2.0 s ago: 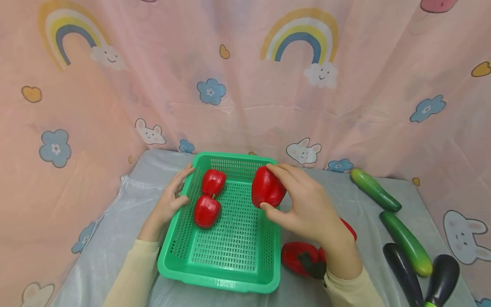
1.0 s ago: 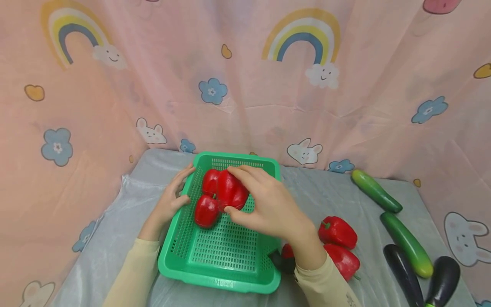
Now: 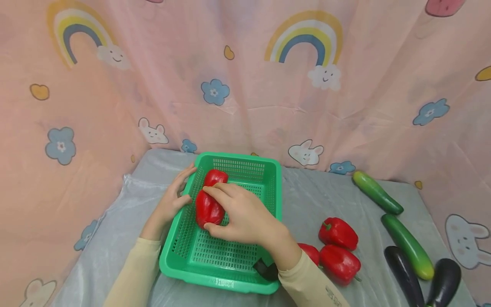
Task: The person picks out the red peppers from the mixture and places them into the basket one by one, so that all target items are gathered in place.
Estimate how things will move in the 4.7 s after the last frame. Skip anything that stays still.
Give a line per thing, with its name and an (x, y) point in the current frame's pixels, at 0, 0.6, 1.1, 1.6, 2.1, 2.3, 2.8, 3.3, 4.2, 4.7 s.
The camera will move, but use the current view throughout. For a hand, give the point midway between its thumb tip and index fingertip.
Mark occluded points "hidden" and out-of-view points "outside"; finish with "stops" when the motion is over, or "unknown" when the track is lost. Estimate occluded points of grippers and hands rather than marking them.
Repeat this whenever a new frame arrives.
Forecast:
red bell pepper: (210, 210) (209, 216) (205, 221) (199, 230) (197, 236) (197, 239) (196, 241) (196, 245) (198, 247) (199, 248)
right hand: (213, 208) (212, 213) (207, 218) (201, 228) (200, 232) (199, 235) (200, 238) (202, 240) (205, 244) (205, 242)

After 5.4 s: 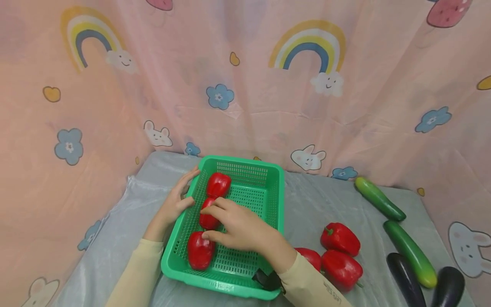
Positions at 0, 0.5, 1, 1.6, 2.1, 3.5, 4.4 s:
right hand: (210, 226) (213, 215) (223, 209) (240, 206) (266, 206) (319, 216) (331, 227)

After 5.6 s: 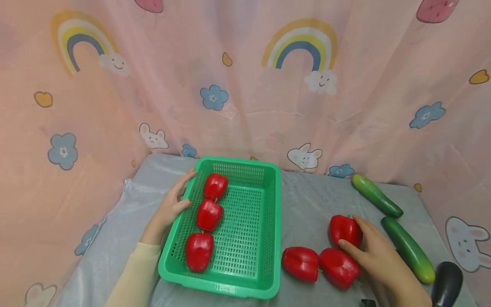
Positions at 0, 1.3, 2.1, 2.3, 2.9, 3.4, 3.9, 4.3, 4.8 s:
red bell pepper: (345, 232) (346, 229) (347, 225) (346, 224) (341, 221) (334, 216) (324, 208) (318, 203) (306, 197)
right hand: (351, 229) (354, 225) (354, 222) (353, 221) (349, 220) (341, 215) (332, 205) (327, 201) (314, 196)

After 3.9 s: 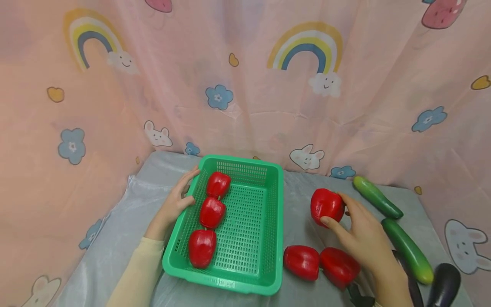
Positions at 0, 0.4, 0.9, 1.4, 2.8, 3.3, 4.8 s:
red bell pepper: (327, 207) (321, 203) (311, 196) (298, 194) (267, 177) (259, 169) (242, 170)
right hand: (334, 206) (329, 201) (317, 196) (305, 193) (272, 178) (265, 169) (250, 167)

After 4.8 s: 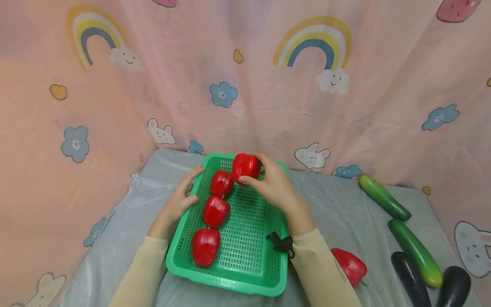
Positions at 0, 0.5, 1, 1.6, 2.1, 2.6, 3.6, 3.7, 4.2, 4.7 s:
red bell pepper: (246, 169) (245, 176) (243, 182) (243, 187) (243, 192) stops
right hand: (254, 166) (252, 173) (251, 178) (250, 187) (251, 189) (251, 186) (251, 178) (251, 177) (248, 180) (251, 187)

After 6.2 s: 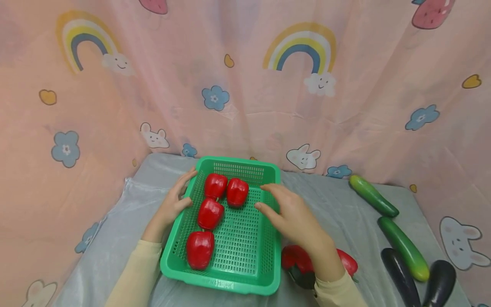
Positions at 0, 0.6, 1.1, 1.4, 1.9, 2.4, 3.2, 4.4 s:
right hand: (265, 196) (276, 204) (288, 211) (292, 218) (295, 230) (295, 247) (294, 259) (298, 265)

